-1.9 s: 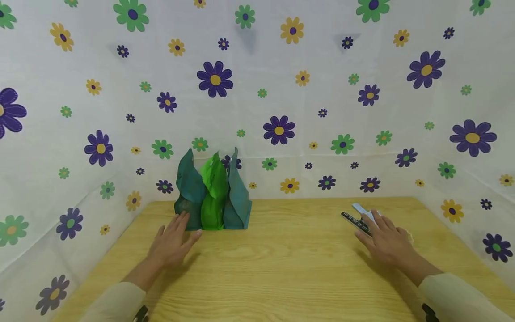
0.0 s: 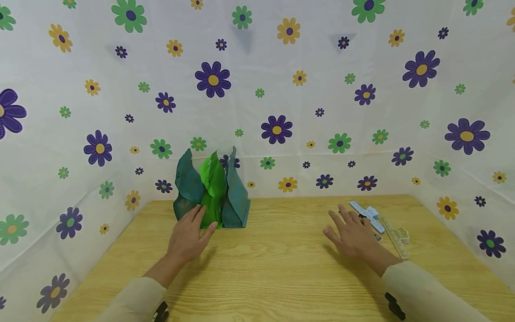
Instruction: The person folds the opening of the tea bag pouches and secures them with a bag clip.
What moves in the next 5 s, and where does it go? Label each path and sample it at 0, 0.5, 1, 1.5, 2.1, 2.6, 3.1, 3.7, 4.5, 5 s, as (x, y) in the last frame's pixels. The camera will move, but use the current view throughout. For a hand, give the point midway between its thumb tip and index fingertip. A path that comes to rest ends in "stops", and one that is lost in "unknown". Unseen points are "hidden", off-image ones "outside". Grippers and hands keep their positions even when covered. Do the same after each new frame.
dark teal tea pouch: (236, 197) (236, 197) (236, 197) (236, 197) (236, 197) (236, 197) (237, 199) (239, 201) (244, 201) (249, 202)
left hand: (206, 211) (211, 212) (217, 211) (219, 209) (221, 209) (220, 212) (223, 215) (226, 220) (236, 227) (242, 230)
right hand: (315, 216) (310, 215) (301, 216) (282, 218) (272, 219) (269, 220) (268, 220) (264, 220) (261, 220) (259, 219)

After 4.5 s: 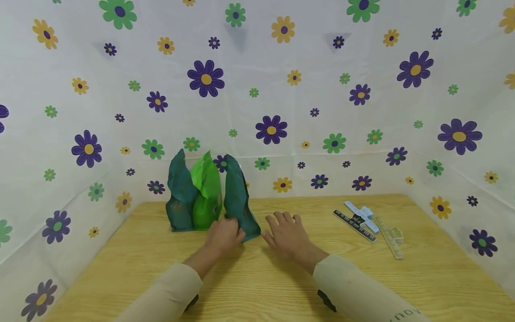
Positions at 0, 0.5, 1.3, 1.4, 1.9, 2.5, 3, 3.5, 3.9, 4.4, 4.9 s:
dark teal tea pouch: (238, 202) (243, 203) (251, 206) (251, 206) (253, 207) (258, 209) (263, 213) (270, 216) (274, 218) stops
left hand: (231, 228) (236, 231) (244, 233) (244, 232) (241, 226) (238, 215) (235, 212) (238, 210) (245, 212) stops
right hand: (256, 221) (254, 220) (263, 221) (263, 221) (267, 222) (272, 222) (278, 225) (283, 225) (285, 225) (288, 228) (293, 225)

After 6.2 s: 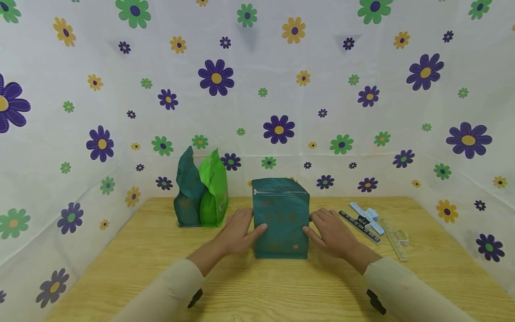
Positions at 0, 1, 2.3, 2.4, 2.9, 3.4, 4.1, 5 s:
left hand: (256, 212) (255, 185) (275, 183) (275, 183) (277, 180) (277, 185) (276, 187) (275, 189)
right hand: (294, 221) (295, 201) (291, 196) (291, 197) (290, 197) (286, 200) (285, 192) (287, 202)

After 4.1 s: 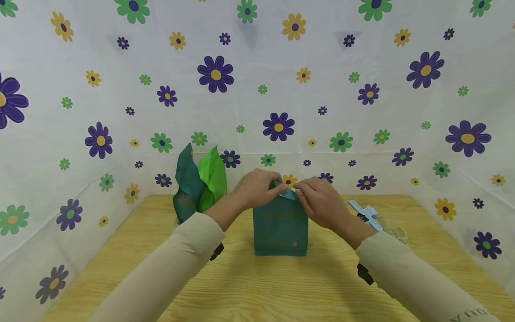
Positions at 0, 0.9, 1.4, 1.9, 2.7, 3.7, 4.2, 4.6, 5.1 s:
right hand: (285, 189) (286, 200) (287, 201) (287, 202) (295, 204) (341, 201) (368, 215) (383, 225) (385, 228)

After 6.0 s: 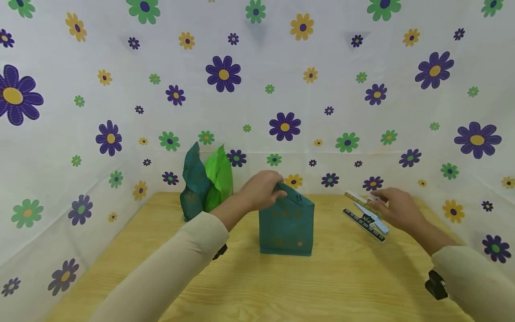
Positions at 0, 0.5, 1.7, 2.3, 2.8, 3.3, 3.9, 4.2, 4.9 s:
dark teal tea pouch: (286, 219) (286, 220) (286, 219) (285, 218) (285, 218) (286, 216) (291, 216) (304, 213) (338, 204)
clear plastic bag clip: (366, 204) (341, 198) (309, 196) (296, 191) (296, 189) (297, 190) (303, 192) (318, 190) (353, 182)
left hand: (275, 191) (274, 192) (276, 190) (278, 187) (272, 182) (263, 183) (240, 180) (232, 178) (210, 175)
right hand: (356, 196) (332, 192) (303, 187) (289, 182) (298, 189) (297, 204) (298, 209) (311, 208) (343, 201)

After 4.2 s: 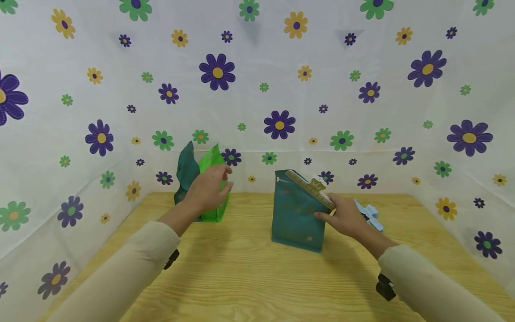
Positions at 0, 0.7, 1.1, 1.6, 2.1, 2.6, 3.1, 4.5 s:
dark teal tea pouch: (299, 212) (333, 202) (345, 199) (345, 198) (337, 195) (331, 190) (329, 186) (327, 178)
bright green tea pouch: (212, 166) (212, 166) (212, 166) (221, 183) (223, 185) (228, 188) (234, 192) (258, 203)
clear plastic bag clip: (313, 188) (348, 180) (358, 176) (359, 176) (349, 173) (340, 170) (337, 165) (336, 163)
left hand: (227, 178) (204, 175) (199, 182) (204, 189) (205, 192) (210, 199) (218, 205) (242, 212)
right hand: (306, 206) (338, 199) (349, 199) (348, 198) (336, 203) (327, 204) (324, 201) (295, 203)

